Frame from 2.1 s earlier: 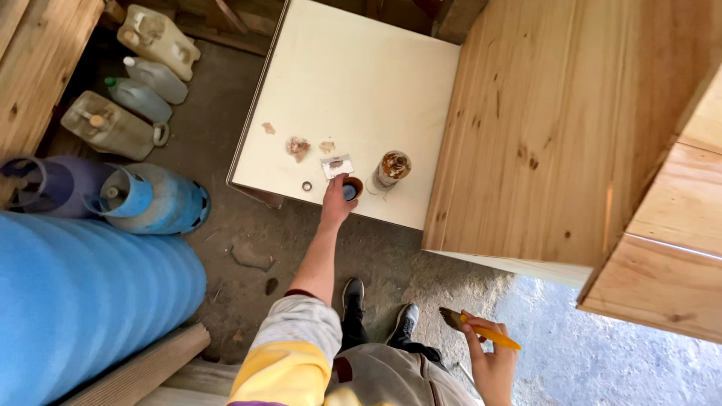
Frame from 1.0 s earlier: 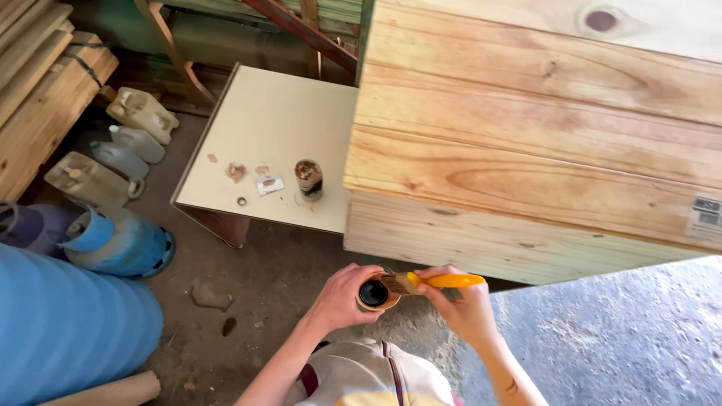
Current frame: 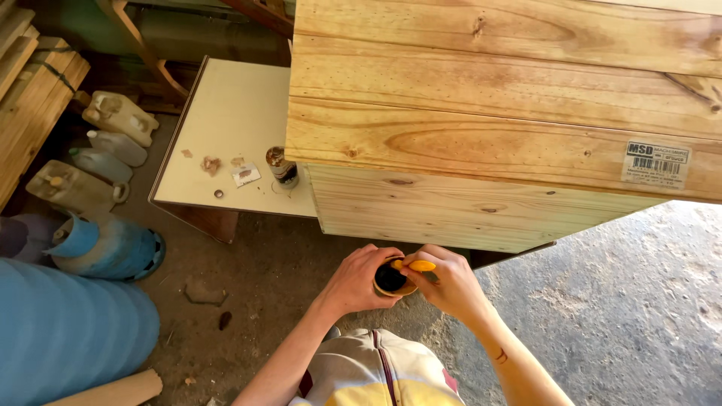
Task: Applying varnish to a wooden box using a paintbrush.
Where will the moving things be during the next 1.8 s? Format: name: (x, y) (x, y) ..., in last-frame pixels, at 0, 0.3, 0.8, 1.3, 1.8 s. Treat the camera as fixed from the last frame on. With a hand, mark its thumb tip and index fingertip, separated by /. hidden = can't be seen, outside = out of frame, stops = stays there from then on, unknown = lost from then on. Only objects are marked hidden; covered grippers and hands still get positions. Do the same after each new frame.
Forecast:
small cup of varnish: (394, 276) (389, 276) (385, 282) (385, 277) (373, 269)
paintbrush with orange handle: (412, 265) (408, 267) (406, 286) (419, 278) (426, 252)
left hand: (399, 298)/(401, 253) (393, 298)/(399, 254) (388, 305)/(393, 263) (386, 301)/(392, 257) (378, 292)/(381, 244)
right hand: (404, 271)/(403, 266) (400, 271)/(401, 268) (400, 287)/(403, 283) (410, 278)/(410, 275) (418, 248)/(417, 250)

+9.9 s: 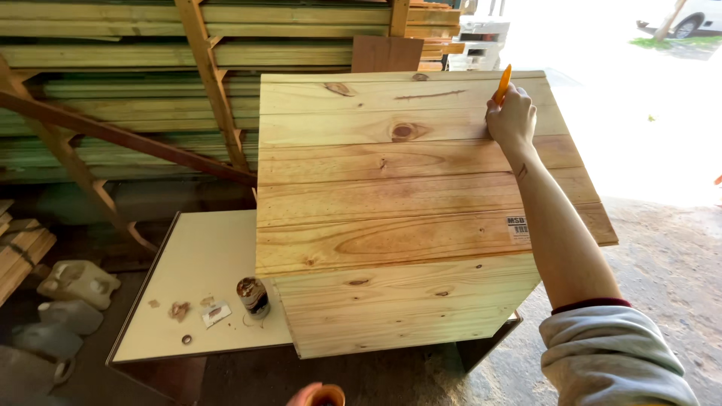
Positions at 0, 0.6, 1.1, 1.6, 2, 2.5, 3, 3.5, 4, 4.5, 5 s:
small cup of varnish: hidden (369, 270) (386, 259) (396, 259) (396, 264) (379, 268) (360, 254) (363, 250) (359, 253) (348, 257) (341, 264)
paintbrush with orange handle: (500, 95) (479, 99) (455, 99) (494, 92) (446, 94) (424, 99) (500, 93) (480, 95) (429, 102) (492, 88) (465, 91)
right hand: (492, 100)/(496, 98) (472, 95)/(477, 94) (447, 94)/(453, 94) (489, 92)/(492, 91) (439, 95)/(443, 95) (416, 96)/(423, 97) (490, 90)/(497, 89) (472, 95)/(477, 94) (420, 99)/(427, 98) (480, 90)/(486, 88) (459, 99)/(463, 96)

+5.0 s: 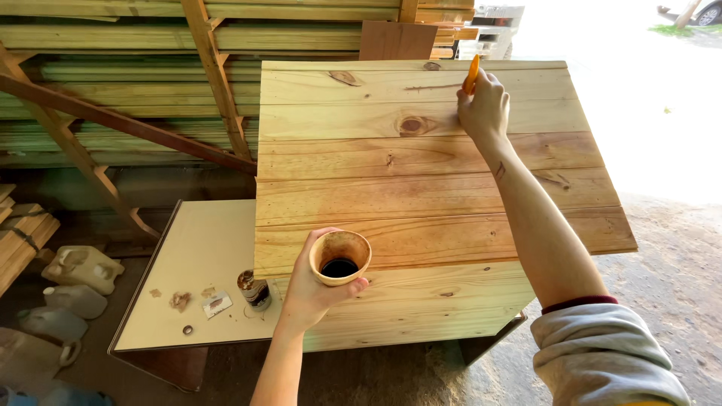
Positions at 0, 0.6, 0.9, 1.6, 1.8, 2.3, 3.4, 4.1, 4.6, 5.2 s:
small cup of varnish: (340, 257) (344, 268) (353, 271) (364, 273) (365, 274) (368, 272) (372, 270) (381, 243) stops
paintbrush with orange handle: (470, 82) (419, 95) (481, 96) (559, 91) (525, 91) (482, 99) (516, 105) (520, 105) (520, 112) (526, 108)
left hand: (368, 281)/(343, 234) (371, 292)/(346, 246) (379, 295)/(356, 247) (391, 299)/(367, 250) (391, 300)/(367, 251) (394, 299)/(371, 249) (396, 297)/(375, 247) (407, 270)/(382, 219) stops
right hand: (464, 91)/(469, 87) (412, 91)/(419, 91) (474, 94)/(481, 92) (551, 92)/(555, 90) (519, 95)/(521, 89) (472, 96)/(478, 95) (508, 101)/(512, 101) (523, 90)/(517, 94) (525, 97)/(517, 103) (528, 97)/(528, 98)

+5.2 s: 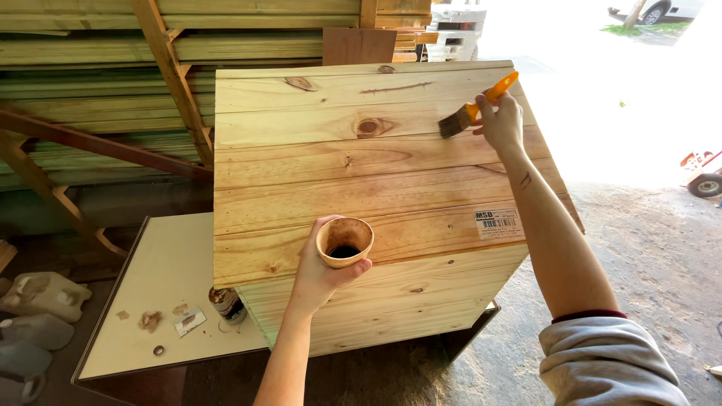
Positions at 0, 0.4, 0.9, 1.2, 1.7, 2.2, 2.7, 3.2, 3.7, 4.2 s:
small cup of varnish: (344, 241) (337, 258) (310, 323) (318, 347) (340, 354) (336, 346) (335, 347) (331, 331) (328, 302) (326, 303)
paintbrush with orange handle: (478, 105) (504, 96) (502, 96) (500, 97) (488, 92) (495, 95) (495, 97) (494, 97) (497, 95) (466, 96)
left hand: (371, 265)/(345, 219) (364, 285)/(337, 235) (339, 345)/(316, 299) (344, 367)/(324, 320) (367, 377)/(345, 328) (362, 366)/(340, 321) (362, 367)/(339, 322) (358, 351)/(335, 308) (351, 320)/(331, 283) (351, 321)/(331, 284)
right hand: (479, 94)/(480, 95) (503, 84)/(507, 85) (497, 92)/(498, 93) (495, 95)/(497, 94) (484, 88)/(487, 89) (485, 96)/(495, 93) (484, 99)/(494, 97) (484, 99)/(495, 97) (483, 96)/(494, 95) (458, 93)/(465, 94)

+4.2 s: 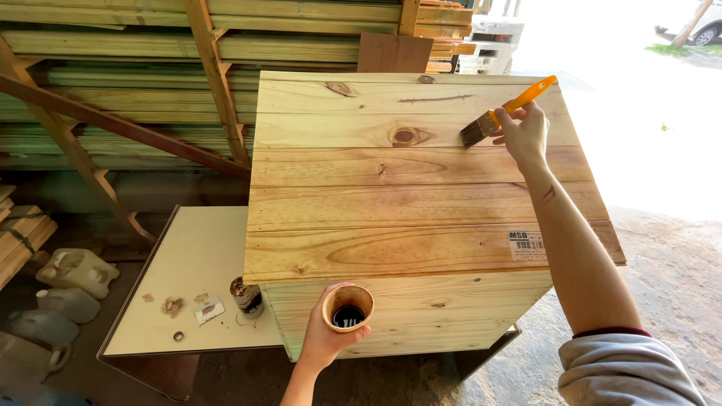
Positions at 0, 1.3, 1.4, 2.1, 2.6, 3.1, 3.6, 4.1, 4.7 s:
small cup of varnish: (347, 308) (350, 310) (351, 310) (359, 312) stops
paintbrush with orange handle: (507, 111) (479, 107) (476, 110) (399, 272) (370, 291) (375, 287) (389, 283) (462, 212) (504, 108)
left hand: (371, 328)/(354, 289) (373, 330)/(357, 290) (373, 332)/(357, 291) (380, 339)/(363, 287) (381, 343)/(367, 292) (384, 342)/(369, 292) stops
right hand: (498, 107)/(505, 108) (472, 107)/(478, 105) (467, 110)/(472, 109) (398, 271)/(395, 266) (365, 300)/(369, 296) (370, 296)/(374, 295) (384, 290)/(384, 289) (459, 209)/(458, 206) (502, 97)/(507, 98)

